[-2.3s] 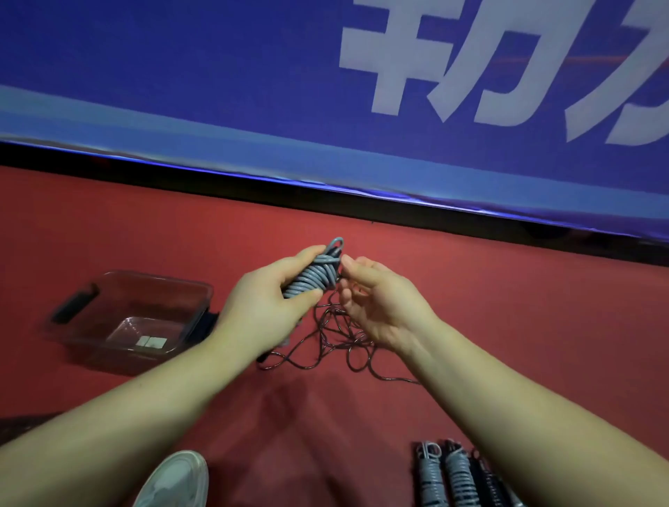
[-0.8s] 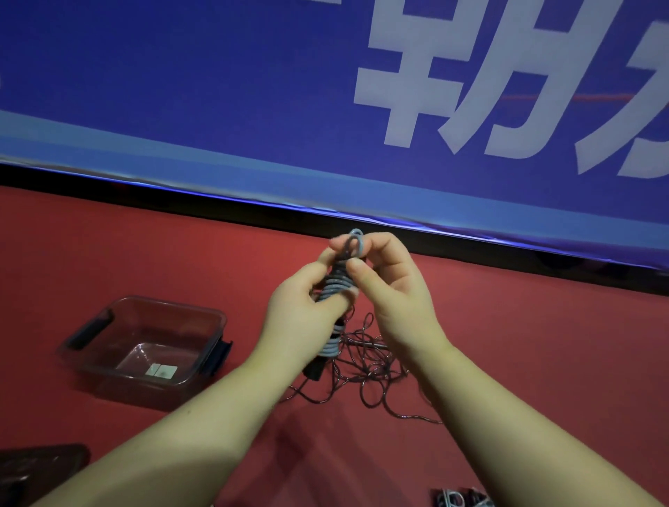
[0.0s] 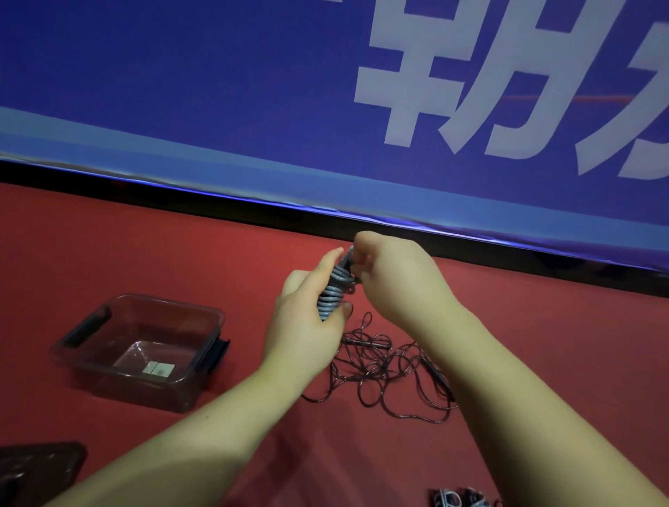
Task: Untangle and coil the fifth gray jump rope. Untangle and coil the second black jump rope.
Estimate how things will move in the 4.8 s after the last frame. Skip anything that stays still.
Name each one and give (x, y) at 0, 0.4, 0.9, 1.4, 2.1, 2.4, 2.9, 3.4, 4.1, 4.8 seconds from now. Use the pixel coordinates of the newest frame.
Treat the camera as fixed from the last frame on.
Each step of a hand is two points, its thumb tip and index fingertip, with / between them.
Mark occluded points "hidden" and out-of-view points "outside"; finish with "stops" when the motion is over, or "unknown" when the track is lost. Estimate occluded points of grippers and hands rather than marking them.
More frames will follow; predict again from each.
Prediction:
gray jump rope with black handles: (332, 293) (340, 309) (342, 325) (347, 331) (362, 357) (392, 418) (444, 491) (413, 505) outside outside
black jump rope: (392, 374) (392, 374) (392, 374) (392, 374) (392, 374) (392, 374) (392, 374) (392, 374) (371, 385) (372, 282)
left hand: (344, 303)/(346, 245) (348, 320)/(360, 257) (346, 333)/(359, 271) (352, 335)/(355, 274) (377, 349)/(365, 312) (391, 371)/(383, 353) (435, 481)/(426, 471) outside (370, 404)/(365, 392) (314, 199)/(318, 220)
right hand: (360, 264)/(356, 260) (363, 279)/(373, 257) (360, 296)/(378, 290) (373, 283)/(385, 299) (395, 276)/(393, 286) (410, 307)/(402, 300) (435, 441)/(431, 423) (407, 439)/(403, 432) (371, 377)/(379, 385) (417, 229)/(413, 226)

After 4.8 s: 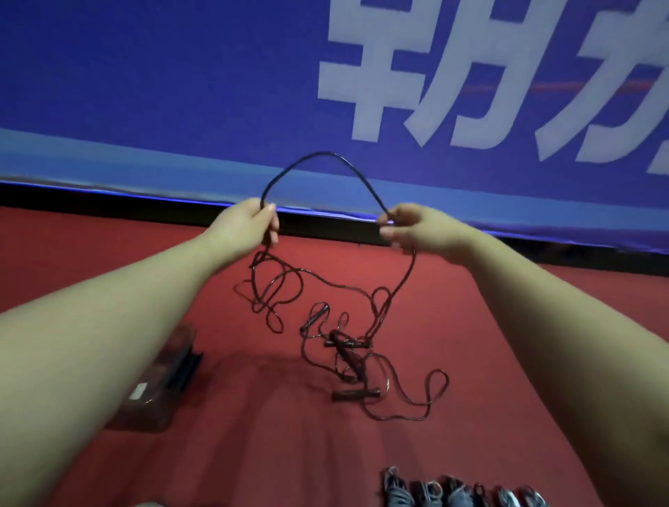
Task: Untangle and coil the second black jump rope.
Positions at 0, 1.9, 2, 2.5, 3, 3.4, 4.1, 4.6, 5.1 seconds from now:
black jump rope: (340, 284) (276, 475) (280, 469) (299, 368) (341, 290) (321, 235) (262, 228) (273, 243) (250, 256)
left hand: (271, 206)/(276, 227) (244, 407)/(243, 417) (239, 415)/(237, 425) (303, 375)/(289, 371) (339, 307)/(342, 302) (335, 221)/(335, 223) (270, 208)/(264, 209) (287, 224)/(288, 222) (255, 257)/(263, 242)
right hand: (377, 229)/(374, 227) (287, 448)/(275, 446) (288, 447)/(279, 443) (308, 345)/(299, 341) (372, 258)/(363, 252) (363, 263)/(365, 218) (361, 364)/(366, 328) (290, 290)/(304, 300) (297, 285)/(293, 277)

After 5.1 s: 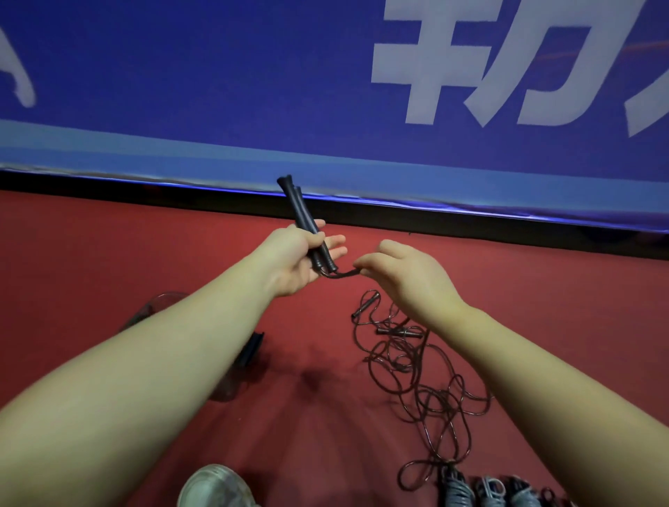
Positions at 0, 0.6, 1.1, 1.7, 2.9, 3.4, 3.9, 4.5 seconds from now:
black jump rope: (314, 240) (345, 254) (354, 271) (321, 241) (336, 344) (340, 350) (339, 368) (353, 360)
left hand: (320, 240)/(328, 226) (354, 268)/(368, 260) (357, 289)/(366, 275) (333, 245)/(337, 242) (321, 365)/(327, 364) (326, 380)/(331, 379) (323, 417)/(330, 399) (357, 360)/(362, 359)
right hand: (364, 268)/(359, 261) (356, 210)/(356, 194) (346, 233)/(353, 229) (337, 303)/(338, 283) (361, 305)/(347, 267) (363, 315)/(344, 270) (363, 338)/(345, 325) (366, 321)/(356, 313)

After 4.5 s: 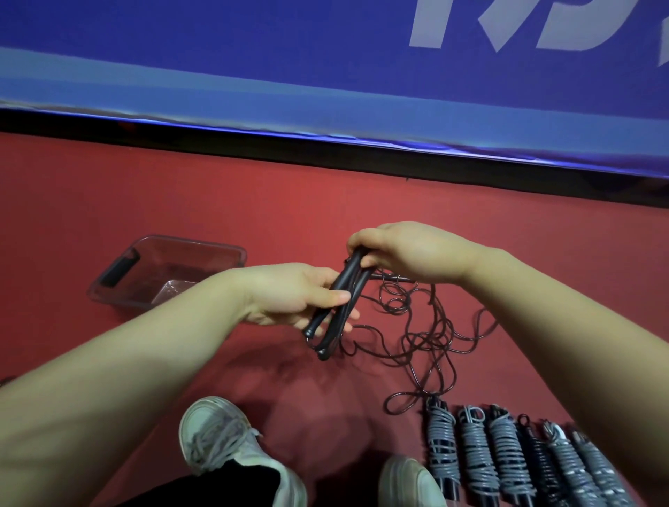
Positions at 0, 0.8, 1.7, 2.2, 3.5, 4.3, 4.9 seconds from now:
black jump rope: (343, 298) (357, 299) (361, 301) (322, 296) (316, 248) (331, 228) (377, 329)
left hand: (347, 298)/(352, 297) (364, 309)/(372, 303) (378, 300)/(373, 279) (334, 302)/(339, 296) (329, 244)/(333, 245) (323, 240)/(326, 221) (366, 341)/(387, 320)
right hand: (357, 259)/(347, 251) (361, 257)/(348, 245) (360, 261)/(350, 254) (385, 265)/(380, 261) (381, 241)/(375, 250) (365, 233)/(371, 258) (398, 304)/(398, 290)

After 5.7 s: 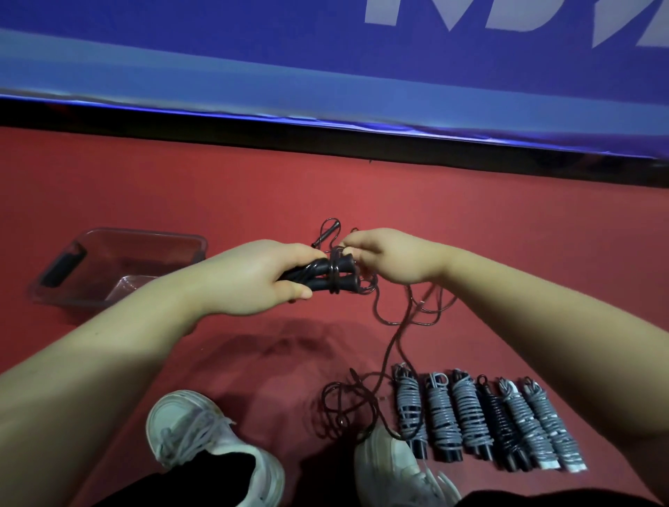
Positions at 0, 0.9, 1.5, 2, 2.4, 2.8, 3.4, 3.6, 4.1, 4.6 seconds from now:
black jump rope: (324, 274) (276, 116) (261, 44) (282, 41) outside (269, 0) (234, 35) (235, 81) (286, 121) (325, 223)
left hand: (312, 292)/(335, 267) (285, 111)/(292, 77) (271, 38)/(282, 15) (300, 32)/(308, 22) outside (279, 4)/outside (244, 34)/(252, 23) (239, 90)/(248, 75) (281, 143)/(278, 132) (315, 238)/(326, 222)
right hand: (341, 250)/(344, 266) (331, 145)/(329, 158) (426, 217)/(414, 221) (294, 101)/(275, 95) (344, 158)/(328, 154) (404, 260)/(404, 237) (333, 122)/(322, 145) (329, 143)/(338, 156) (299, 109)/(312, 156) (338, 177)/(338, 166)

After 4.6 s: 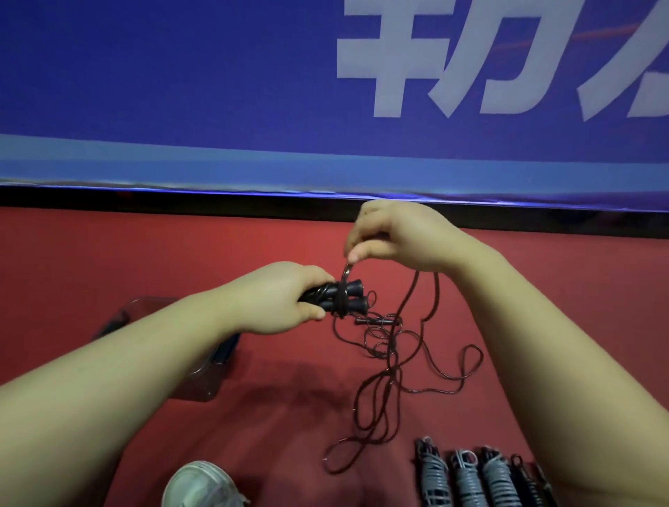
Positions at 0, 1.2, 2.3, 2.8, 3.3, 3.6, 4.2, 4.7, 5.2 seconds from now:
black jump rope: (332, 298) (358, 328) (362, 277) (323, 254) (324, 223) (305, 182) (337, 209) (302, 215) (344, 293)
left hand: (324, 311)/(334, 296) (352, 340)/(356, 323) (359, 296)/(357, 260) (320, 270)/(337, 218) (335, 221)/(348, 199) (310, 175)/(315, 145) (351, 204)/(362, 189) (298, 227)/(283, 209) (341, 300)/(334, 277)
right hand: (341, 261)/(342, 250) (367, 296)/(360, 291) (350, 242)/(360, 273) (331, 259)/(323, 275) (356, 218)/(341, 230) (388, 265)/(379, 254) (335, 229)/(321, 235) (318, 252)/(326, 262) (349, 287)/(347, 260)

